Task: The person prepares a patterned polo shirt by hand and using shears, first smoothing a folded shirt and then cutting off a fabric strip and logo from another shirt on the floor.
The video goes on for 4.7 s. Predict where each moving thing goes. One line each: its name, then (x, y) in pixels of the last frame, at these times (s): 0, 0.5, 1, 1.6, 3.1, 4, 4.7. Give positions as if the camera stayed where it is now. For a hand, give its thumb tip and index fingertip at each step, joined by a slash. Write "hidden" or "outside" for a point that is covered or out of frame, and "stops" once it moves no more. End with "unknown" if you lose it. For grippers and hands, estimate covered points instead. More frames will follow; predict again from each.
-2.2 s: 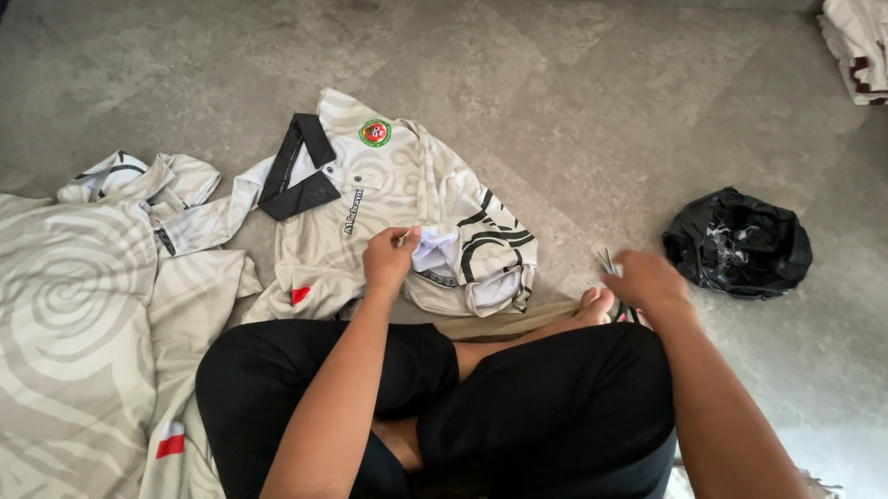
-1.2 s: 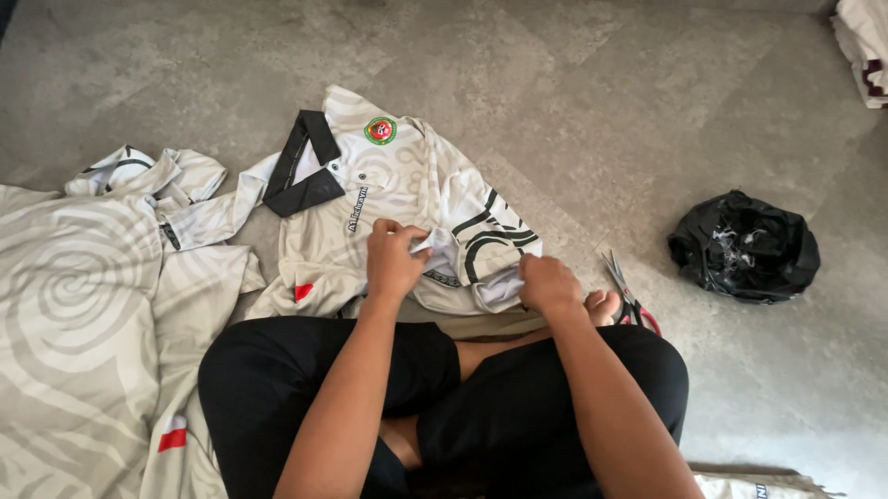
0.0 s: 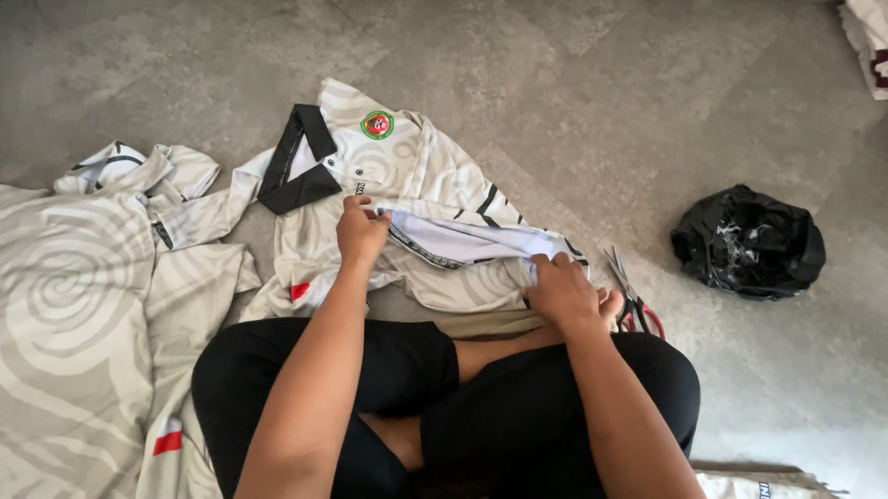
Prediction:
left hand: (389, 215)/(368, 202) (355, 189)/(357, 190) (385, 214)/(373, 198) (371, 207)/(356, 180) (371, 178)/(366, 172) (365, 182)/(365, 174) (369, 184)/(361, 178)
right hand: (526, 291)/(533, 260) (533, 309)/(519, 309) (562, 261)/(563, 240) (566, 259)/(563, 257) (566, 268)/(576, 242) (568, 275)/(585, 229) (570, 267)/(593, 224)

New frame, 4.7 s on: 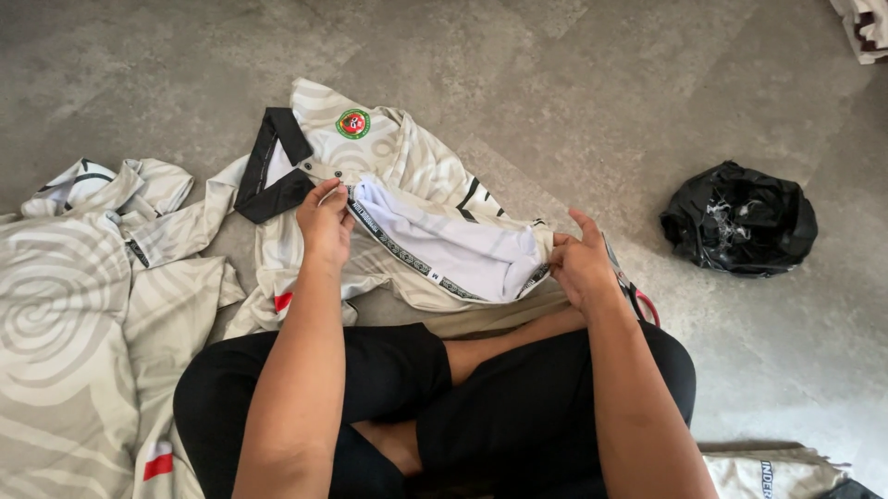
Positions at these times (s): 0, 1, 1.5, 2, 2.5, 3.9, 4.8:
beige swirl-patterned polo shirt with black collar and round badge: (400, 211) (401, 210) (400, 209) (398, 211) (403, 212) (443, 192) (440, 204)
left hand: (345, 187)/(337, 182) (353, 193)/(347, 181) (346, 196)/(348, 183) (302, 204)/(306, 193) (344, 158)/(342, 154) (375, 292)/(380, 265) (356, 298)/(348, 279)
right hand: (556, 259)/(578, 214) (551, 255)/(559, 205) (564, 268)/(560, 238) (586, 264)/(570, 263) (590, 277)/(580, 266) (591, 261)/(582, 253) (636, 268)/(633, 250)

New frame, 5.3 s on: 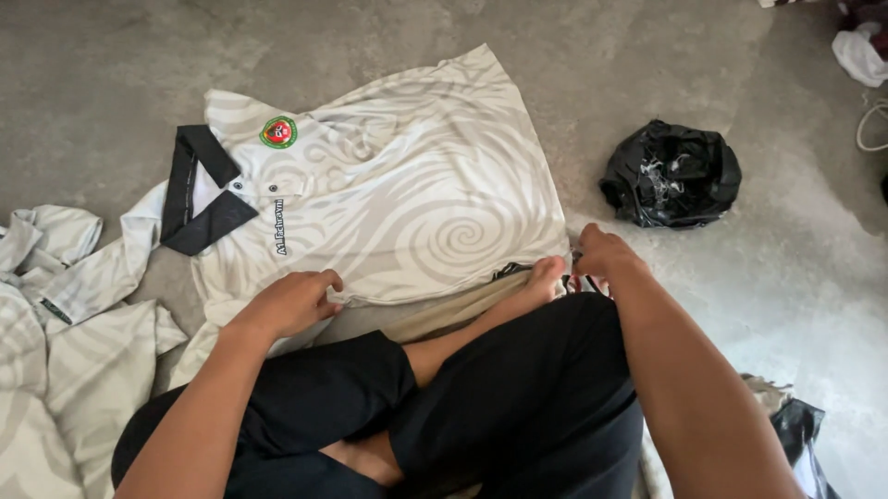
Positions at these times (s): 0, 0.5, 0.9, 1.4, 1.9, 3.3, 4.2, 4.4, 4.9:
beige swirl-patterned polo shirt with black collar and round badge: (382, 197) (380, 199) (375, 205) (369, 205) (374, 205) (363, 197) (368, 194) (361, 195) (360, 198)
scissors with red and black handles: (584, 277) (575, 275) (552, 234) (423, 252) (304, 259) (310, 250) (295, 239) (296, 240) (290, 229)
left hand: (337, 308)/(334, 293) (335, 310)/(327, 295) (332, 319)/(325, 299) (296, 286)/(285, 267) (186, 243)/(157, 225) (207, 228)/(210, 225) (302, 269)/(263, 227) (270, 258)/(265, 252) (198, 234)/(195, 238)
right hand: (573, 275)/(586, 245) (559, 257)/(590, 246) (577, 227)/(574, 221) (487, 226)/(467, 222) (428, 244)/(403, 238) (414, 267)/(407, 236) (391, 267)/(400, 232) (390, 269)/(398, 234) (391, 253)/(393, 223)

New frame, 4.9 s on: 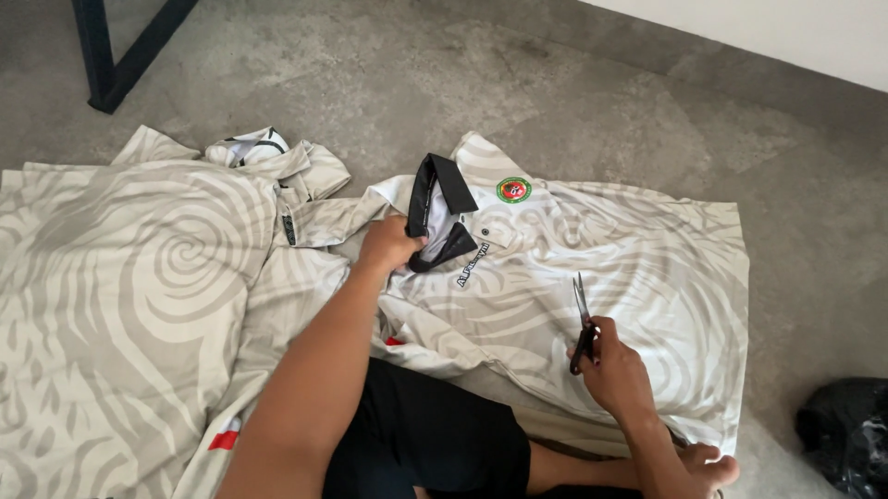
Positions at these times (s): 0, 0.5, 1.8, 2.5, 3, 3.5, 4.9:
beige swirl-patterned polo shirt with black collar and round badge: (572, 287) (563, 284) (547, 269) (589, 291) (600, 301) stops
scissors with red and black handles: (586, 324) (548, 293) (498, 251) (577, 322) (571, 328) (570, 330) (524, 378)
left hand: (426, 238)/(418, 238) (432, 257)/(409, 223) (418, 228)/(413, 214) (484, 306)/(459, 261) (498, 335)/(505, 323) (493, 326)/(496, 323) (486, 306)/(501, 315)
right hand: (573, 353)/(589, 327) (507, 305)/(533, 294) (457, 253)/(484, 251) (539, 326)/(567, 317) (532, 333)/(557, 325) (531, 334)/(555, 326) (507, 410)/(524, 379)

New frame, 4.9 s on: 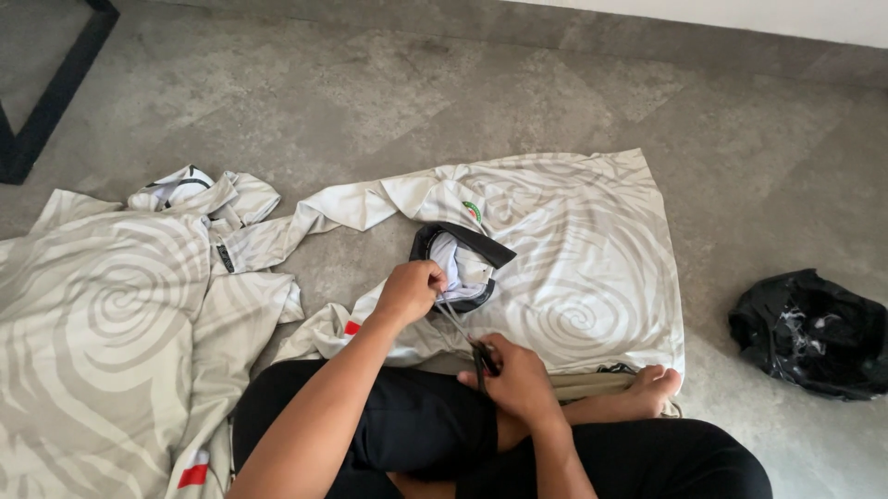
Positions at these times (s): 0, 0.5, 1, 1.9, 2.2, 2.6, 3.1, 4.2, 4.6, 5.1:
scissors with red and black handles: (473, 345) (483, 342) (483, 340) (491, 345) (489, 343) (488, 342) (487, 338) (805, 396) (827, 420) (819, 413)
left hand: (427, 288)/(443, 293) (448, 285)/(448, 286) (451, 289)/(449, 291) (444, 282)/(448, 284) (449, 283)/(451, 286) (445, 284)/(450, 285) (446, 264)/(447, 266) (775, 329)/(774, 332) (879, 352)/(885, 356) (843, 339)/(882, 340)
right hand: (462, 378)/(474, 346) (481, 376)/(502, 356) (489, 374)/(501, 354) (486, 374)/(503, 358) (489, 372)/(503, 355) (493, 373)/(503, 357) (474, 365)/(492, 350) (809, 372)/(780, 382) (838, 411)/(818, 404) (828, 403)/(808, 401)

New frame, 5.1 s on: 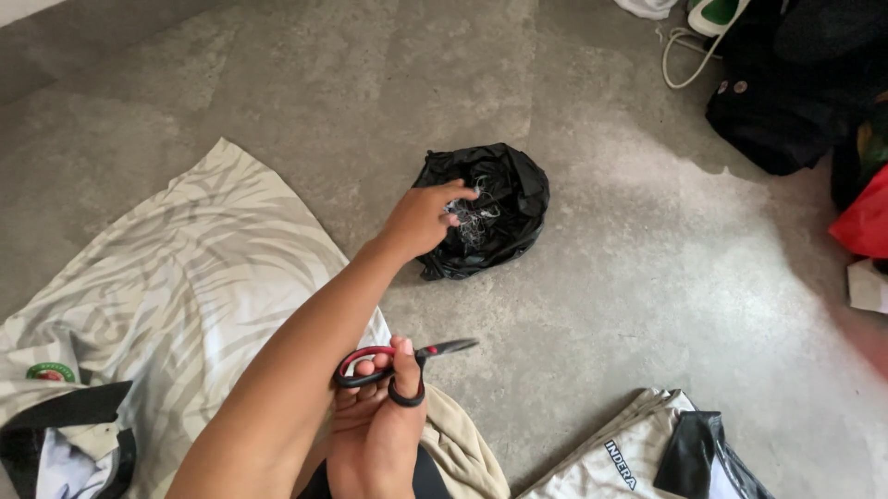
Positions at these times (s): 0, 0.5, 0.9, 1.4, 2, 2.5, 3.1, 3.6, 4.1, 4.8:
beige swirl-patterned polo shirt with black collar and round badge: (153, 340) (153, 340) (153, 340) (168, 365) (178, 354) (174, 357) (164, 363) (170, 359) (153, 372) (143, 368)
scissors with red and black handles: (407, 355) (287, 364) (117, 453) outside (137, 480) (129, 471) (125, 466) (132, 466) (132, 461) (178, 435)
left hand: (450, 218)/(475, 195) (289, 348)/(294, 330) outside (57, 492)/(45, 471) (76, 452)/(68, 462) (70, 455)/(57, 466) (60, 461)/(52, 477) (67, 457)/(62, 464) (18, 470)/(20, 470) (66, 464)/(66, 465)
right hand: (404, 341)/(396, 346) (247, 369)/(254, 370) outside/(112, 456) outside/(144, 487) outside/(170, 474) (179, 488)/(165, 474) (169, 486)/(159, 469) (169, 484)/(163, 472) (169, 485)/(167, 462) (137, 451)/(168, 436)

